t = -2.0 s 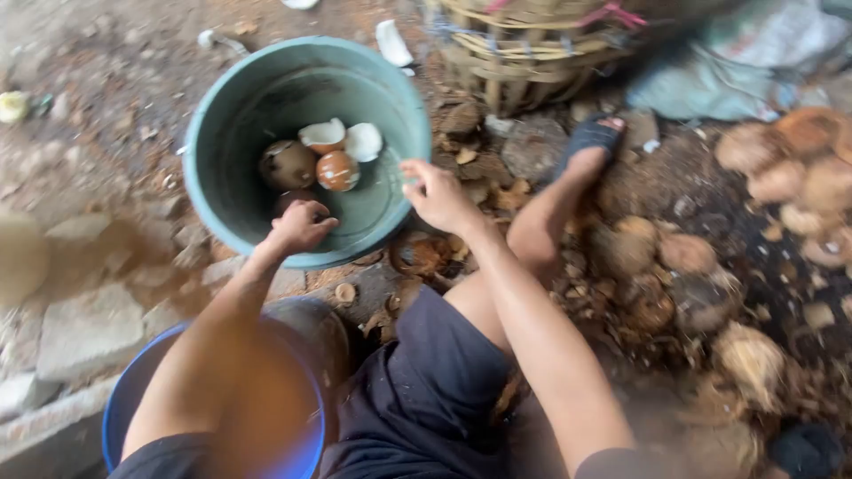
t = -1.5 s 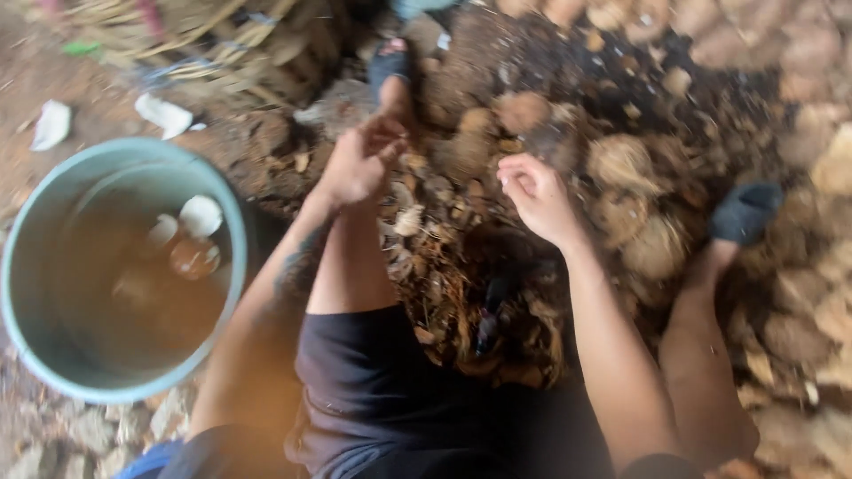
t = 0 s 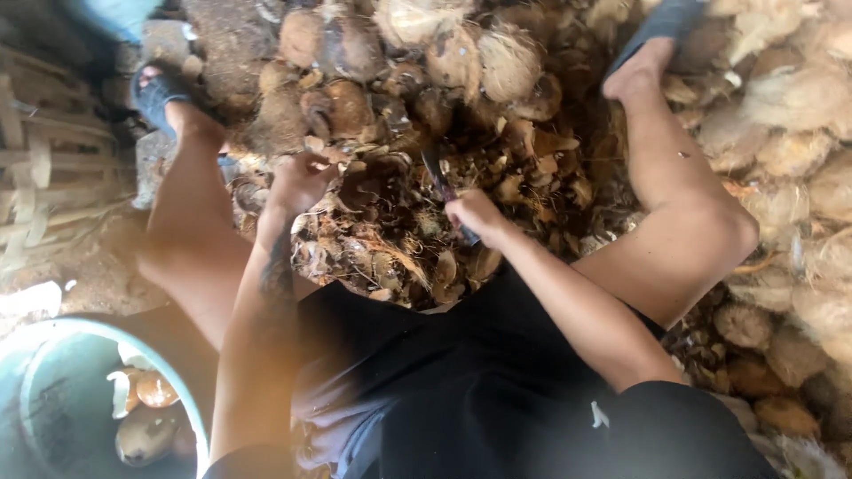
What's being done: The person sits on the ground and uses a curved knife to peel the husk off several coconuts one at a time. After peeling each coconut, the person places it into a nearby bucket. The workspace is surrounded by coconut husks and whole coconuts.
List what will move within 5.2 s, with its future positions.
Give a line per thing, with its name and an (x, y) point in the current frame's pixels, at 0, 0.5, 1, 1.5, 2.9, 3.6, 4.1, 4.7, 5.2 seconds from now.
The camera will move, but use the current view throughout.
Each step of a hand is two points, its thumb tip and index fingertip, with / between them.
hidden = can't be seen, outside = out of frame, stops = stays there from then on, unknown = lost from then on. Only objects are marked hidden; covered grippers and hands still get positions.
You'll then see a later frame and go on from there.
curved knife with black and pink handle: (443, 186) (584, 60) (688, 38) (699, 47) (467, 197) (434, 154) (433, 167) (546, 150) (458, 158)
brown coconut: hidden hidden hidden hidden (343, 216) (361, 229) (419, 263) (430, 263) (394, 227)
left hand: (345, 172)/(332, 167) (359, 155)/(354, 144) (462, 170)/(456, 163) (460, 202)/(442, 156) (326, 191)/(339, 193) (331, 216)/(365, 188) (381, 227)/(375, 206) (448, 288)/(421, 236) (383, 228)/(394, 189)
right hand: (450, 217)/(450, 221) (564, 115)/(569, 103) (646, 78)/(652, 73) (647, 87)/(660, 91) (424, 246)/(437, 250) (396, 208)/(408, 196) (407, 207)/(415, 202) (507, 164)/(513, 159) (439, 210)/(447, 201)

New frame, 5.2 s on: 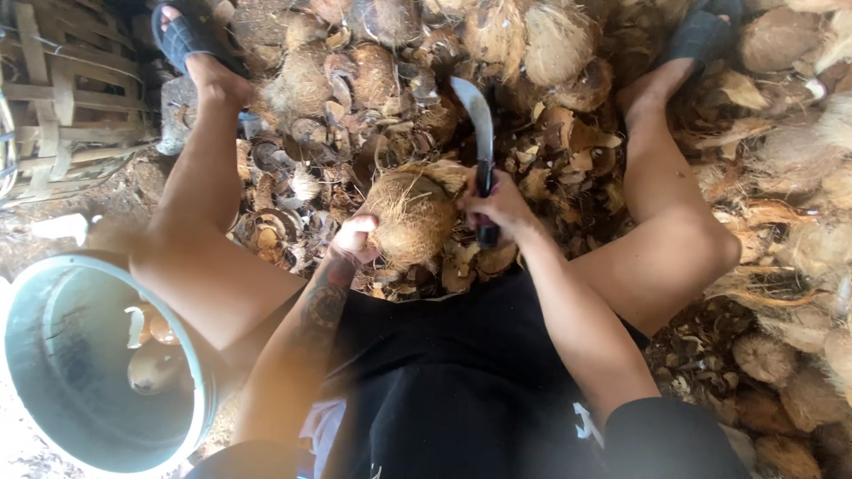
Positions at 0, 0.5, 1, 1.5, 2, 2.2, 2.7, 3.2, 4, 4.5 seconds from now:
curved knife with black and pink handle: (483, 153) (489, 146) (600, 120) (443, 154) (375, 213) (369, 212) (527, 139) (554, 128) (500, 232) (505, 243)
brown coconut: (407, 216) (393, 224) (395, 211) (392, 196) (398, 190) (402, 191) (409, 201) (435, 205) (371, 180) (369, 186)
left hand: (394, 218)/(413, 174) (363, 229)/(402, 174) (368, 185)/(398, 189) (368, 163)/(392, 161) (388, 168)/(396, 169) (360, 194)/(387, 183) (382, 184)/(413, 174) (417, 200)/(440, 197) (333, 169)/(366, 154) (326, 168)/(365, 157)
right hand: (457, 202)/(467, 194) (432, 212)/(459, 201) (560, 116)/(553, 123) (439, 212)/(459, 172) (419, 228)/(413, 220) (421, 230)/(411, 220) (483, 161)/(493, 166) (508, 143)/(520, 141) (439, 260)/(450, 268) (428, 271)/(444, 289)

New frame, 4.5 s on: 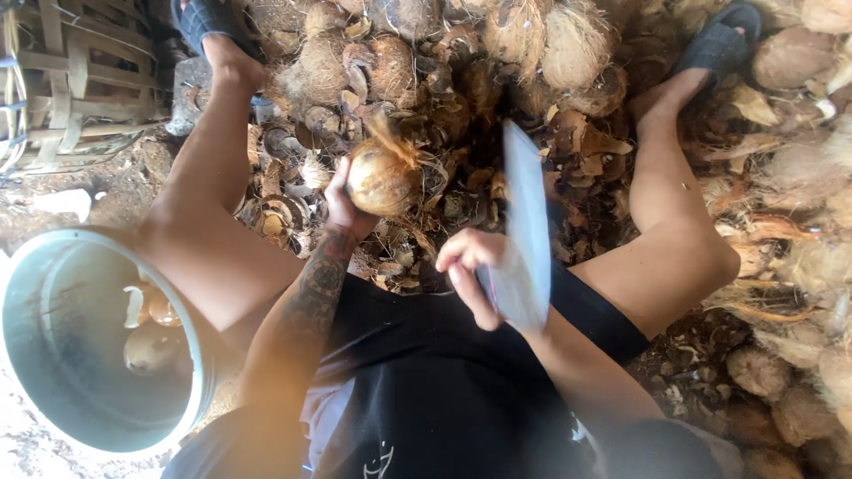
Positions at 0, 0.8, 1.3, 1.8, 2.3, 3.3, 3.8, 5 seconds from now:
curved knife with black and pink handle: (522, 239) (431, 211) (429, 208) (445, 194) (466, 178) (442, 155) (528, 173) (640, 151)
brown coconut: (383, 178) (382, 177) (379, 177) (388, 175) (386, 191) (422, 232) (424, 219) (339, 171)
left hand: (342, 157)/(380, 149) (343, 147)/(384, 144) (341, 155)/(379, 150) (342, 155)/(381, 145) (370, 159)/(396, 152) (434, 262)/(432, 208) (430, 247)/(429, 180) (326, 175)/(338, 150)
right hand: (444, 263)/(459, 282) (442, 257)/(454, 262) (445, 260)/(452, 263) (444, 244)/(453, 254) (428, 194)/(429, 199) (431, 213)/(438, 206) (498, 167)/(509, 170) (593, 164)/(618, 152)

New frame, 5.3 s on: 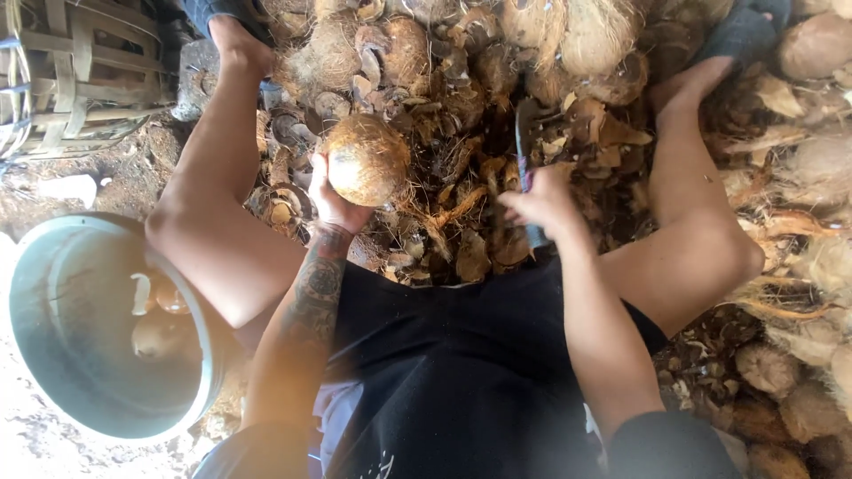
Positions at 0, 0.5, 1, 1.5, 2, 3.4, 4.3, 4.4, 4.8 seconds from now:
curved knife with black and pink handle: (524, 173) (507, 243) (560, 299) (430, 211) (453, 206) (444, 195) (445, 195) (468, 170) (454, 237)
brown coconut: (365, 160) (374, 160) (380, 167) (383, 164) (371, 165) (378, 177) (359, 174) (368, 177) (353, 169)
left hand: (316, 153)/(353, 135) (338, 151)/(369, 139) (354, 165)/(374, 146) (345, 153)/(378, 139) (328, 164)/(378, 141) (335, 164)/(379, 147) (302, 153)/(353, 132) (329, 150)/(360, 139) (314, 149)/(342, 128)
right hand: (501, 197)/(514, 192) (434, 279)/(446, 286) (455, 322)/(454, 330) (434, 287)/(441, 296) (453, 258)/(455, 261) (447, 261)/(443, 242) (445, 260)/(448, 265) (445, 256)/(449, 273) (451, 269)/(450, 274)

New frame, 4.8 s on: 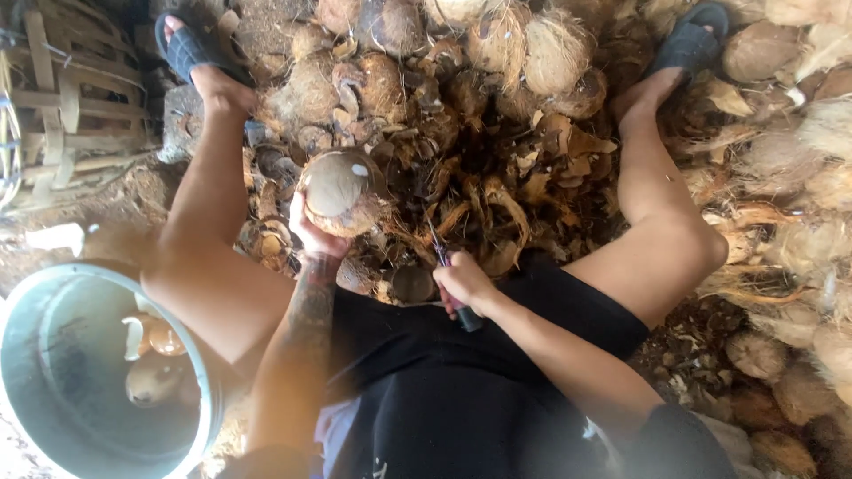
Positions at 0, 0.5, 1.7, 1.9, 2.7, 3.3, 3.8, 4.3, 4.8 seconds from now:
curved knife with black and pink handle: (441, 253) (413, 228) (417, 228) (596, 279) (403, 218) (524, 293) (418, 251) (415, 231) (541, 235)
brown coconut: (341, 193) (359, 193) (360, 196) (360, 193) (357, 196) (354, 194) (364, 198) (362, 200) (358, 205)
left hand: (303, 176)/(329, 155) (329, 184)/(350, 163) (325, 190)/(346, 168) (329, 182)/(349, 168) (329, 181)/(349, 166) (325, 185)/(347, 166) (334, 186)/(354, 169) (331, 179)/(359, 172) (323, 187)/(361, 185)
right hand: (440, 284)/(439, 289) (428, 278)/(433, 278) (404, 304)/(406, 299) (442, 305)/(447, 304) (430, 277)/(429, 262) (436, 278)/(436, 280) (424, 308)/(430, 308) (440, 273)/(446, 276) (452, 307)/(472, 308)

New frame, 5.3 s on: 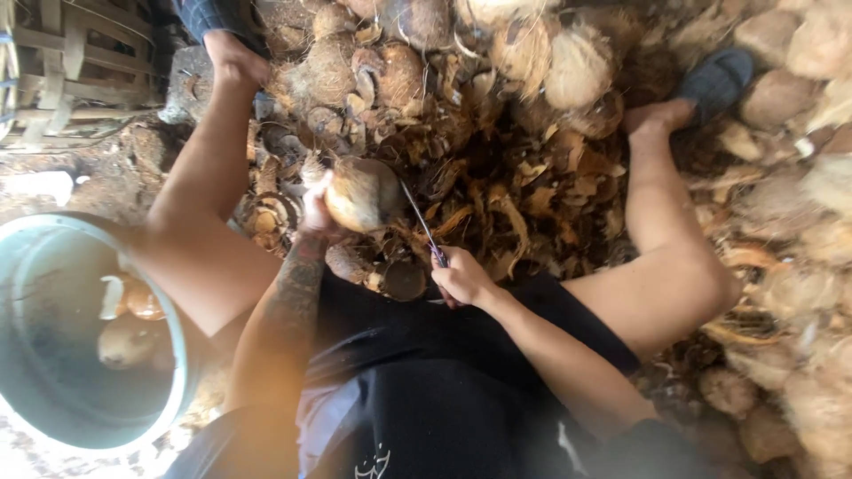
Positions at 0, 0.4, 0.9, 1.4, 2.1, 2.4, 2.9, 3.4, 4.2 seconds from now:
curved knife with black and pink handle: (429, 237) (466, 221) (424, 237) (528, 329) (482, 260) (455, 226) (433, 257) (401, 214) (439, 261)
brown coconut: (363, 194) (361, 189) (359, 182) (357, 190) (357, 194) (345, 192) (353, 198) (358, 193) (342, 198)
left hand: (326, 165)/(362, 165) (350, 162)/(382, 159) (344, 168)/(374, 163) (324, 178)/(350, 167) (335, 183)/(352, 179) (301, 177)/(336, 159) (327, 185)/(351, 166) (325, 166)/(351, 168) (302, 169)/(327, 160)
right hand: (435, 281)/(435, 281) (435, 289)/(444, 277) (421, 282)/(422, 299) (433, 284)/(439, 291) (426, 285)/(434, 288) (445, 278)/(453, 300) (433, 292)/(437, 299) (425, 281)/(430, 282) (437, 292)/(438, 297)

